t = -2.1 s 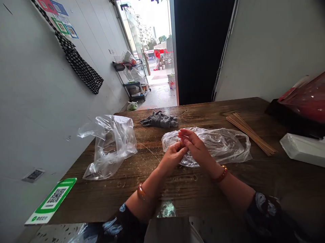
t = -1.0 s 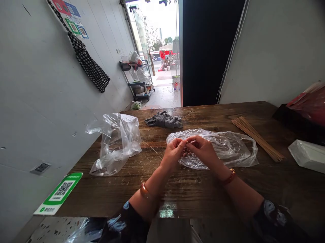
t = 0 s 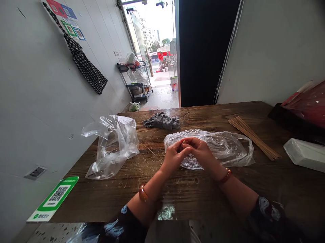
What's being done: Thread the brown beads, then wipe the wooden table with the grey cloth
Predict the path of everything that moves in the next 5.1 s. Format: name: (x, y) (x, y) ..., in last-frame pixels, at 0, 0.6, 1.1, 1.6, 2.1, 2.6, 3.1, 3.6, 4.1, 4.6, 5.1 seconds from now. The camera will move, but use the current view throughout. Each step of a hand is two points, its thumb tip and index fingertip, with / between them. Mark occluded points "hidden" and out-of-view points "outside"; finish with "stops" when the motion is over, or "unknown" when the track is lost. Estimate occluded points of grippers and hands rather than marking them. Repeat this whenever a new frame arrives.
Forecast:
left hand: (191, 148)/(191, 144) (189, 146)/(189, 142) (189, 143)/(189, 143) (181, 140)/(181, 146) (182, 141)/(184, 147) (182, 142)/(182, 146) (182, 142)/(180, 146) (179, 143)/(179, 144) (183, 143)/(181, 145) stops
right hand: (182, 145)/(181, 142) (181, 145)/(181, 143) (181, 145)/(181, 143) (178, 144)/(181, 141) (183, 143)/(181, 142) (183, 143)/(183, 142) (190, 138)/(189, 137) (187, 141)/(184, 141) (184, 142)/(185, 151) (182, 143)/(184, 152) (181, 144)/(184, 156)

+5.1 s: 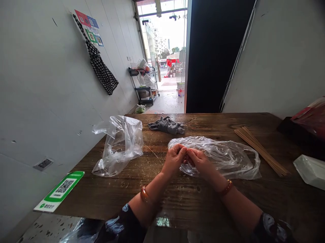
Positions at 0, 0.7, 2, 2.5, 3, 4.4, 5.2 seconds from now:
right hand: (187, 149)/(189, 161) (186, 154)/(186, 159) (188, 148)/(188, 158) (189, 148)/(191, 156) (188, 148)/(188, 158) (191, 146)/(192, 159) (187, 152)/(189, 154)

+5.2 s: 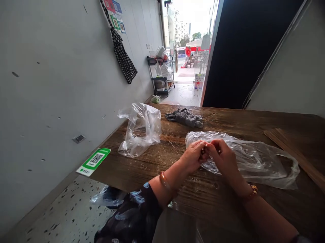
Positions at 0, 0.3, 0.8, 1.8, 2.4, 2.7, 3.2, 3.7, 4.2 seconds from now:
small handful of brown beads: (204, 151) (202, 153) (203, 154) (204, 151) (204, 151) (195, 141) stops
left hand: (210, 142)/(207, 148) (206, 143)/(205, 150) (207, 143)/(207, 151) (208, 143)/(209, 148) (207, 141)/(208, 148) (197, 130)/(197, 139) (196, 129)/(196, 138) (197, 130)/(197, 139) (198, 131)/(197, 139)
right hand: (208, 145)/(209, 147) (205, 150)/(205, 147) (207, 147)/(207, 148) (211, 143)/(207, 144) (215, 141)/(211, 143) (212, 143)/(211, 139) (207, 150)/(204, 151) (205, 150)/(206, 152) (205, 152)/(203, 152)

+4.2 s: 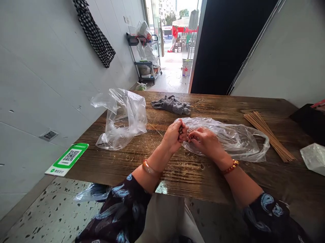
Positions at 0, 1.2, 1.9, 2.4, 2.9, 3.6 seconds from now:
small handful of brown beads: (181, 130) (181, 132) (189, 136) (179, 128) (180, 129) (176, 129)
left hand: (184, 118)/(183, 126) (185, 121)/(184, 128) (194, 126)/(193, 134) (185, 121)/(184, 125) (185, 121)/(184, 123) (182, 122)/(180, 119)
right hand: (192, 138)/(190, 139) (190, 135)/(189, 137) (193, 131)/(192, 133) (197, 130)/(193, 129) (199, 130)/(196, 129) (203, 126)/(198, 123)

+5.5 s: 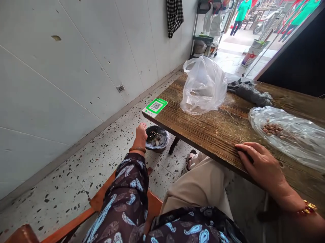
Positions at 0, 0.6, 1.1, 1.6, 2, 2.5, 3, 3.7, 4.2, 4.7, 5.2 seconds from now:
clear plastic bag with brown beads: (289, 135) (289, 135) (289, 135) (289, 135) (289, 135) (308, 131) outside outside outside outside outside
thin wooden skewer: hidden hidden hidden hidden hidden hidden hidden (298, 119) (298, 119) (298, 119) (272, 114)
left hand: (145, 122)/(145, 122) (145, 126)/(138, 121) unknown
right hand: (239, 153)/(236, 146) (239, 150)/(235, 146) (241, 146)/(237, 145) (242, 146)/(241, 143) (244, 145)/(242, 142) (298, 145)/(295, 141) (297, 121)/(317, 103) outside outside (270, 118)/(267, 119) (281, 114)/(275, 118)

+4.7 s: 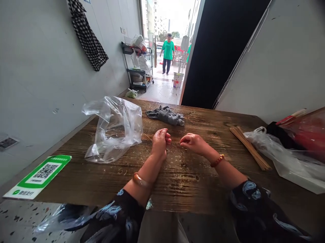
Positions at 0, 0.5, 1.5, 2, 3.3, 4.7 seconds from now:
grey cloth: (166, 115) (166, 115) (165, 116) (198, 118) (186, 150) (150, 209)
left hand: (167, 129)/(167, 131) (172, 131)/(172, 134) (165, 129)/(169, 134) (166, 130)/(170, 135) outside outside/(157, 194)
right hand: (181, 144)/(181, 144) (183, 141)/(183, 144) (161, 123)/(162, 114) (201, 124)/(204, 120) (187, 166)/(189, 151) outside/(148, 213)

